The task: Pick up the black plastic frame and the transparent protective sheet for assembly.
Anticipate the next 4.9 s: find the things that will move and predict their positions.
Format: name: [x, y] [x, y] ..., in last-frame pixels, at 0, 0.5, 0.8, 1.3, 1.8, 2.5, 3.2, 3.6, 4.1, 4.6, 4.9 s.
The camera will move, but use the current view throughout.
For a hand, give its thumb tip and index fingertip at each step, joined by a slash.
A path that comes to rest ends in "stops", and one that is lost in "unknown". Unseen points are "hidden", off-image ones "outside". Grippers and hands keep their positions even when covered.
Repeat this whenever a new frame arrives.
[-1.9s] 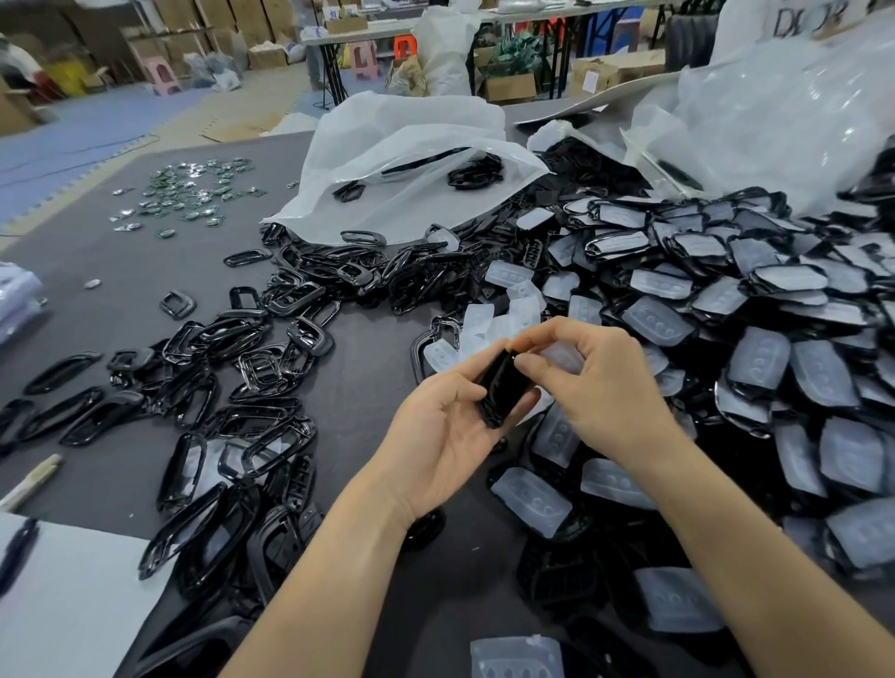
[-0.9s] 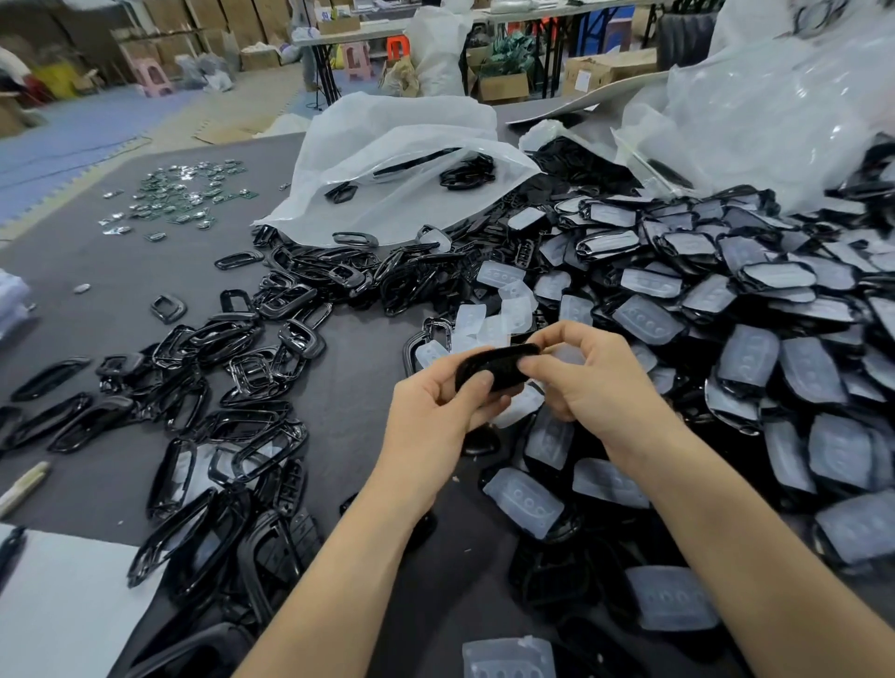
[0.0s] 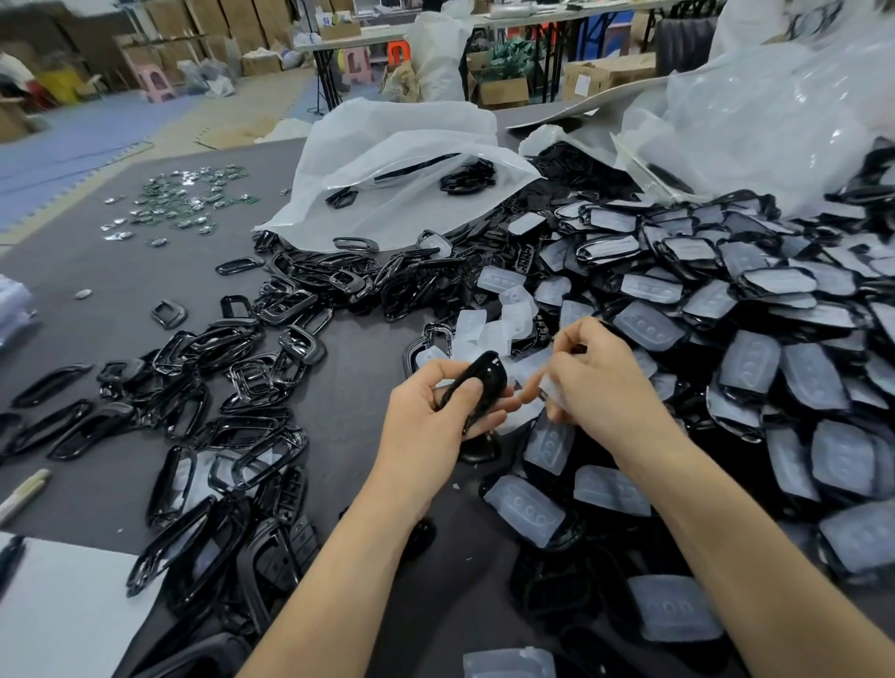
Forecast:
black key fob shell: [474, 390] [472, 387] [472, 387] [465, 374] [485, 382] [499, 394] [502, 394] [498, 401] [493, 391] [501, 383] [501, 380]
translucent protective sheet: [533, 366] [525, 372] [525, 364] [481, 384] [496, 392] [504, 395] [504, 393] [501, 403] [493, 391] [502, 382] [502, 380]
left hand: [476, 379]/[492, 375] [474, 376]/[489, 371] [472, 376]/[488, 373] [480, 379]/[485, 365] [506, 380]/[510, 353] [515, 394]/[528, 366] [484, 376]/[521, 368] [491, 377]/[518, 389] [475, 350]/[519, 377] [472, 367]/[498, 372] [480, 371]/[500, 358]
right hand: [558, 364]/[549, 355] [528, 358]/[531, 347] [534, 348]/[534, 331] [507, 379]/[505, 366] [505, 374]/[509, 372] [517, 378]/[524, 361] [515, 369]/[511, 361] [503, 369]/[507, 377] [499, 370]/[502, 368] [522, 358]/[498, 367] [521, 359]/[497, 359]

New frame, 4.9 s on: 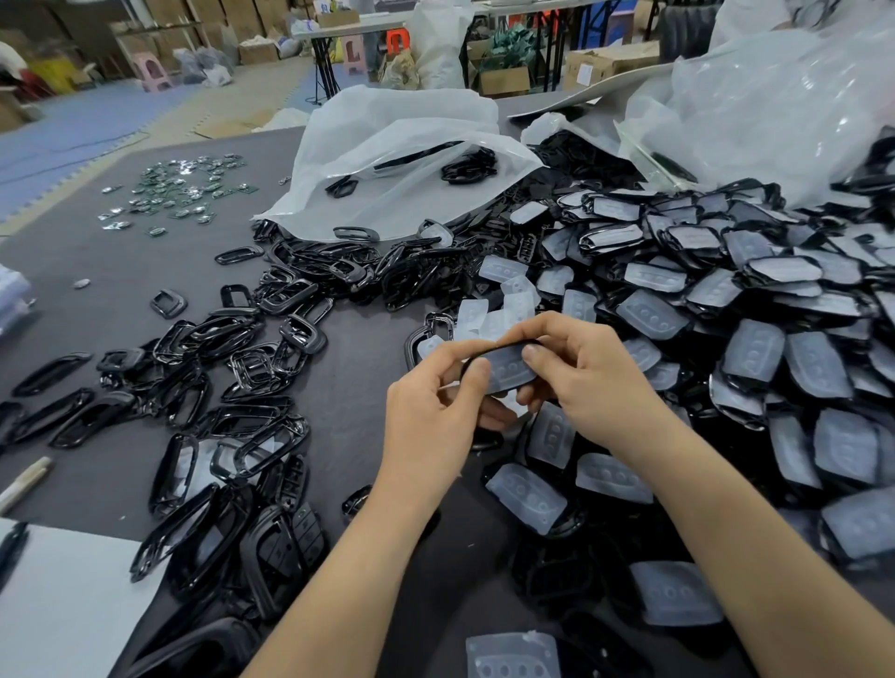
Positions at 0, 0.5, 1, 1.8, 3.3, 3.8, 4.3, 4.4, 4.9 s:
black key fob shell: [503, 369] [509, 363] [513, 352] [509, 338] [533, 357] [625, 282] [754, 256] [754, 257] [518, 356]
translucent protective sheet: [505, 369] hidden hidden hidden [535, 352] [624, 279] [572, 304] [562, 309] [508, 335]
left hand: [482, 360]/[503, 347] [510, 370]/[533, 337] [481, 348]/[524, 345] [485, 348]/[517, 330] [516, 386]/[527, 338] [469, 374]/[452, 320] [454, 383]/[448, 348] [454, 383]/[449, 348] [467, 338]/[497, 337]
right hand: [524, 348]/[500, 348] [537, 321]/[529, 339] [538, 315]/[536, 338] [546, 302]/[548, 337] [547, 337]/[527, 318] [650, 282]/[639, 273] [747, 279]/[779, 251] [746, 280]/[781, 253] [555, 330]/[524, 337]

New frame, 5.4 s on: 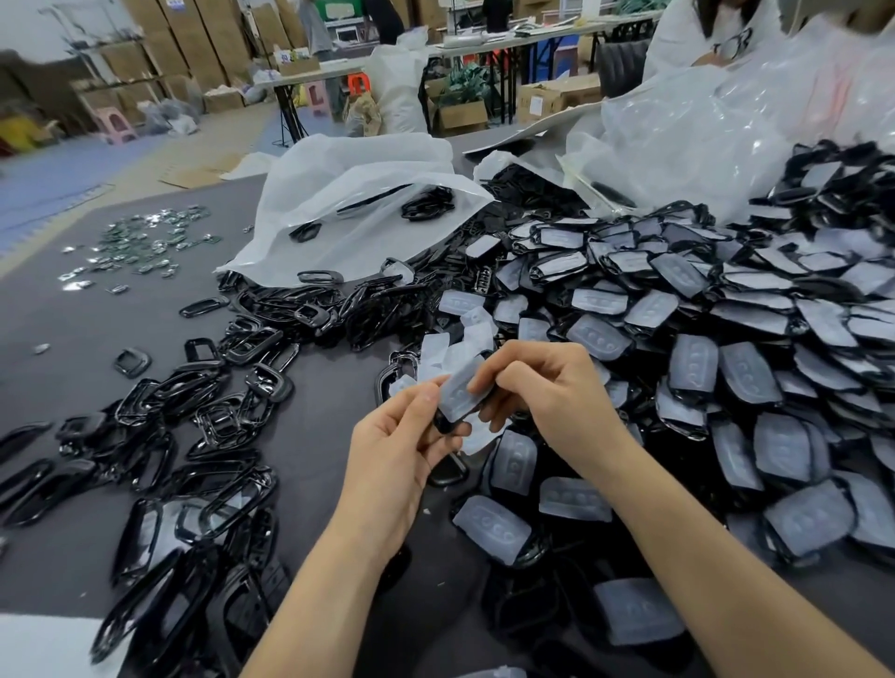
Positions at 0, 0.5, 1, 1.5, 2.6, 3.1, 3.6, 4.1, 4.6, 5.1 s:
black key fob shell: [464, 393] [469, 391] [464, 388] [461, 383] [411, 350] hidden hidden hidden hidden hidden
glossy black plastic frame: hidden hidden hidden hidden hidden hidden hidden hidden [368, 344] [386, 457]
black shell with shiny rim: [447, 470] [447, 470] [447, 470] [447, 470] [447, 470] [447, 470] [447, 470] [447, 470] [437, 451] [509, 378]
left hand: [439, 390]/[466, 382] [453, 401]/[451, 366] [440, 399]/[463, 390] [418, 387]/[439, 400] [402, 363]/[412, 350] unknown
right hand: [501, 376]/[472, 394] [506, 373]/[480, 395] [511, 369]/[493, 379] [494, 363]/[479, 358] [474, 364]/[461, 331] unknown

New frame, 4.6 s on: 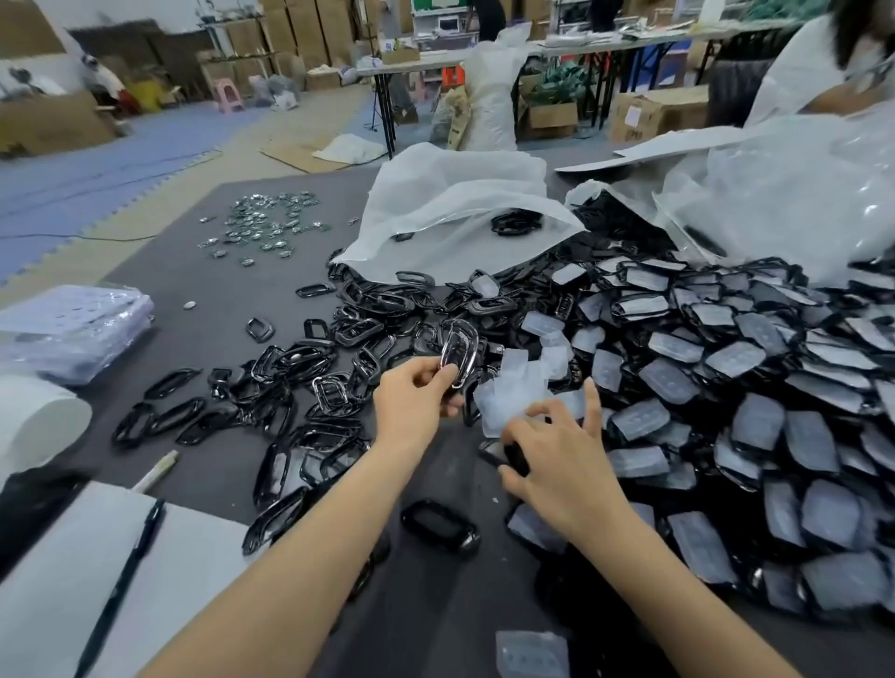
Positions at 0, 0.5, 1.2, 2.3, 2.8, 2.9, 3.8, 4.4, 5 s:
glossy black plastic frame: [459, 354] [476, 455] [467, 466] [615, 541] [610, 536] [611, 536] [621, 528] [605, 523] [634, 556]
black key fob button insert: hidden hidden [597, 583] [676, 561] [682, 560] [682, 558] [672, 551] [668, 561] [664, 573]
black shell with shiny rim: [509, 456] [583, 409] [643, 475] stops
left hand: [449, 369]/[452, 364] [521, 494]/[524, 452] [589, 581]/[587, 558] [614, 524]/[632, 491] [613, 537]/[623, 511] [612, 538]/[623, 514] [613, 529]/[633, 512] [601, 522]/[622, 503] [605, 518]/[624, 510]
right hand: [494, 464]/[505, 446] [605, 414]/[588, 405] [599, 584]/[592, 557] [656, 567]/[672, 580] [677, 554]/[679, 549] [675, 554]/[691, 532] [677, 576]/[679, 583] [697, 569]/[706, 565] [680, 558]/[696, 563]

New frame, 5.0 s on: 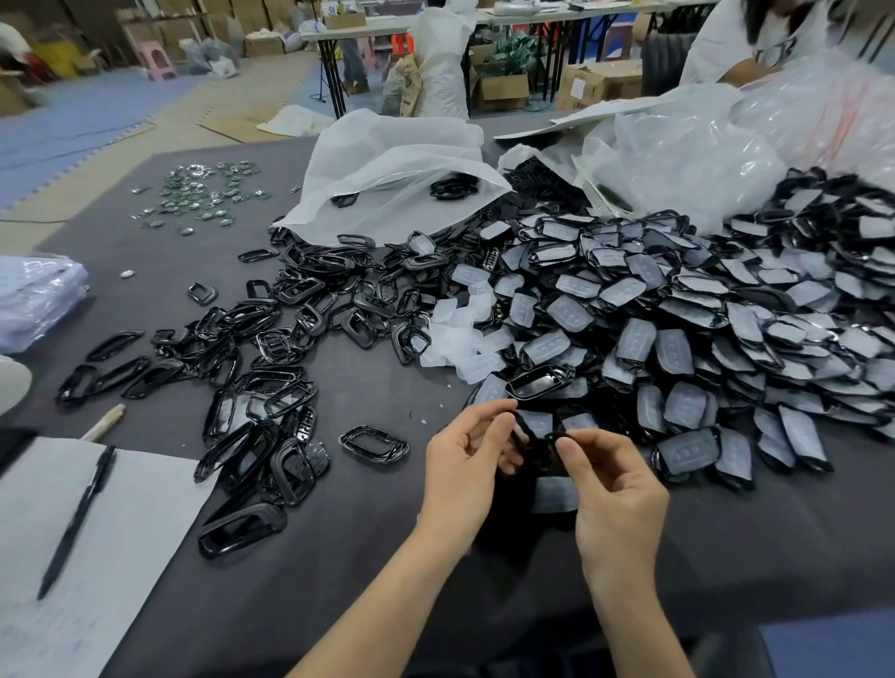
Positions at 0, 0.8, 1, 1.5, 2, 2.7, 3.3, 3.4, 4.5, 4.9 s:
glossy black plastic frame: [523, 438] [526, 445] [525, 444] [532, 450] [535, 448] [529, 453] [442, 374] [433, 389] [487, 487] [487, 490]
black key fob button insert: [547, 449] [532, 454] [529, 452] [534, 451] [536, 451] [530, 456] [447, 378] [437, 392] [487, 489] [488, 491]
translucent protective sheet: [434, 516] [434, 516] [434, 516] [434, 516] [434, 516] [434, 516] [434, 516] [434, 516] [553, 475] [556, 488]
left hand: [507, 417]/[520, 408] [508, 418]/[531, 408] [509, 421]/[531, 413] [514, 429]/[536, 424] [517, 429]/[534, 422] [526, 436]/[529, 416] [427, 362]/[427, 334] [416, 376]/[415, 350] [472, 449]/[497, 455] [477, 449]/[504, 456]
right hand: [561, 438]/[568, 436] [541, 445]/[548, 449] [535, 447]/[542, 454] [548, 441]/[550, 448] [543, 443]/[553, 434] [538, 451]/[543, 439] [619, 453]/[609, 447] [573, 457]/[569, 451] [563, 464]/[550, 454] [567, 465]/[567, 456]

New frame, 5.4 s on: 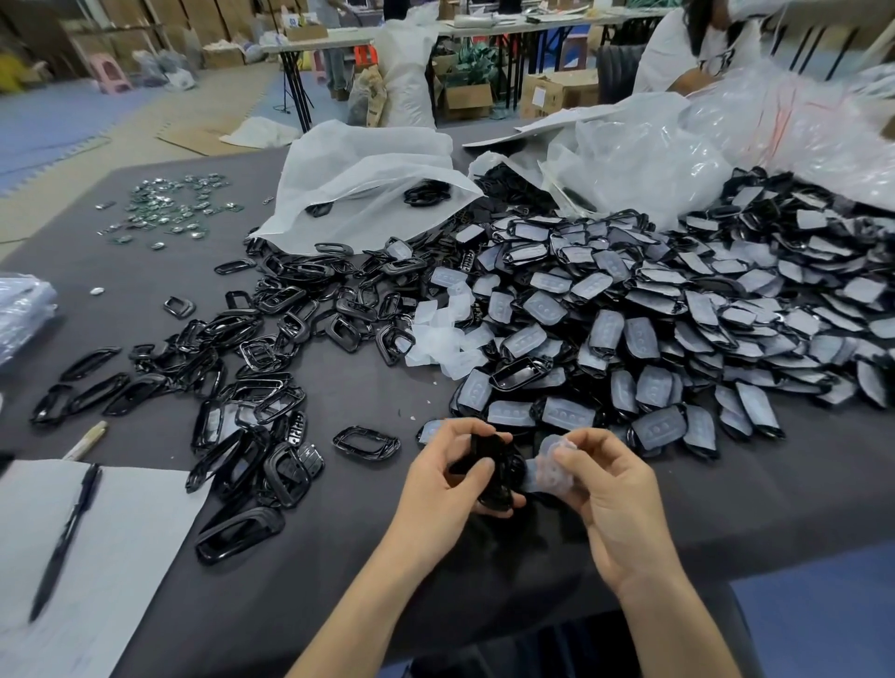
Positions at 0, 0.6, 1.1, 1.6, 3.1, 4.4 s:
glossy black plastic frame: [492, 470] [499, 465] [510, 467] [505, 473] [509, 477] [512, 479]
translucent protective sheet: [550, 467] [544, 484] [518, 460] [521, 511] [506, 483] [511, 478]
left hand: [483, 460]/[491, 436] [494, 461]/[495, 411] [506, 468]/[508, 439] [501, 470]/[510, 438] [497, 459]/[522, 437] [494, 461]/[502, 455]
right hand: [549, 449]/[563, 448] [529, 458]/[567, 472] [533, 455]/[531, 443] [538, 491]/[524, 498] [522, 473]/[531, 474] [525, 457]/[524, 463]

